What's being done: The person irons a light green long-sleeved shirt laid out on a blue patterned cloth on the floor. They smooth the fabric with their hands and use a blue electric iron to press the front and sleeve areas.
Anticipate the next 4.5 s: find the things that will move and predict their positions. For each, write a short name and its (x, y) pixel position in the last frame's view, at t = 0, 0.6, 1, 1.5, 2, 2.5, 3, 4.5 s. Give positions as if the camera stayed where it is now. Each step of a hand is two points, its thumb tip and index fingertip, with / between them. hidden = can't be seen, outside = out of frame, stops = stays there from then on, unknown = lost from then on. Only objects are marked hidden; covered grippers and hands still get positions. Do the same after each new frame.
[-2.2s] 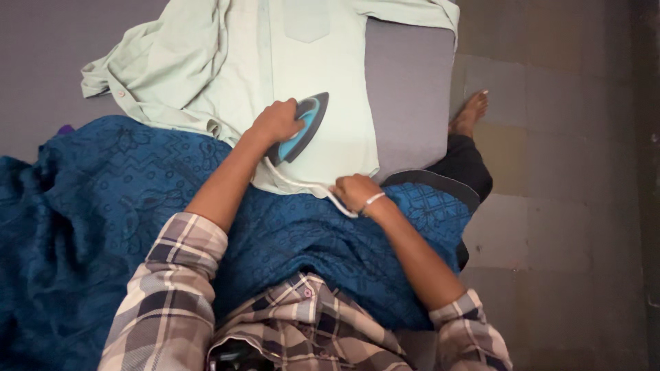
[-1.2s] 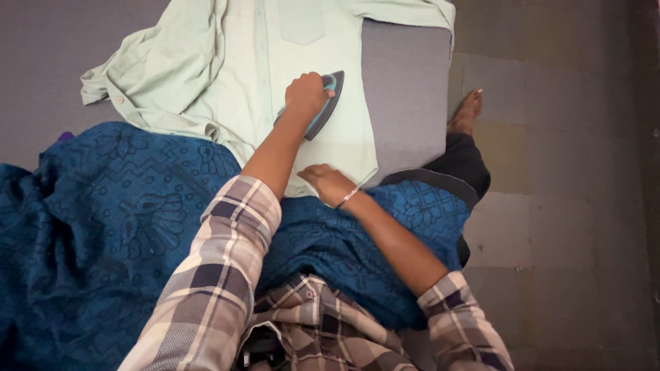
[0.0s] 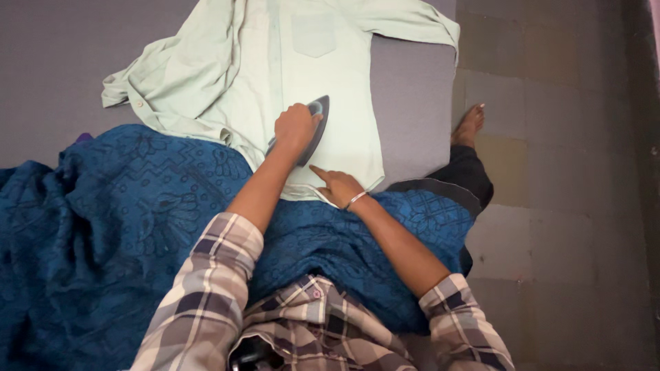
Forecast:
blue electric iron: (308, 130) (308, 113) (305, 98) (295, 113) (295, 121) (302, 99) (306, 86) (310, 104)
left hand: (322, 117)/(303, 118) (323, 98)/(306, 99) (317, 84)/(303, 83) (309, 100)/(291, 99) (309, 107)/(289, 107) (315, 85)/(296, 84) (317, 70)/(299, 71) (322, 90)/(307, 91)
right hand: (319, 190)/(311, 165) (328, 186)/(327, 179) (322, 185)/(307, 175) (312, 183)/(303, 177) (330, 167)/(346, 138) (331, 166)/(347, 135) (332, 166)/(347, 135) (331, 170)/(354, 135)

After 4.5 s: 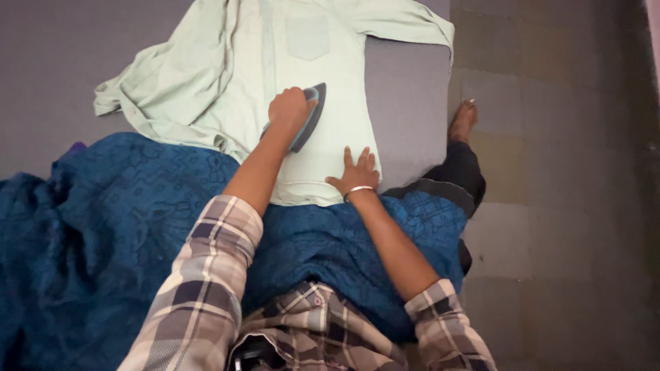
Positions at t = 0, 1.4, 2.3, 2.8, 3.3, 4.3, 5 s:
blue electric iron: (303, 117) (296, 140) (298, 120) (298, 114) (292, 136) (291, 104) (286, 132)
left hand: (315, 104)/(300, 105) (308, 127)/(289, 128) (307, 100)/(294, 104) (305, 94)/(295, 98) (298, 113)/(284, 120) (296, 81)/(289, 87) (292, 112)/(278, 117)

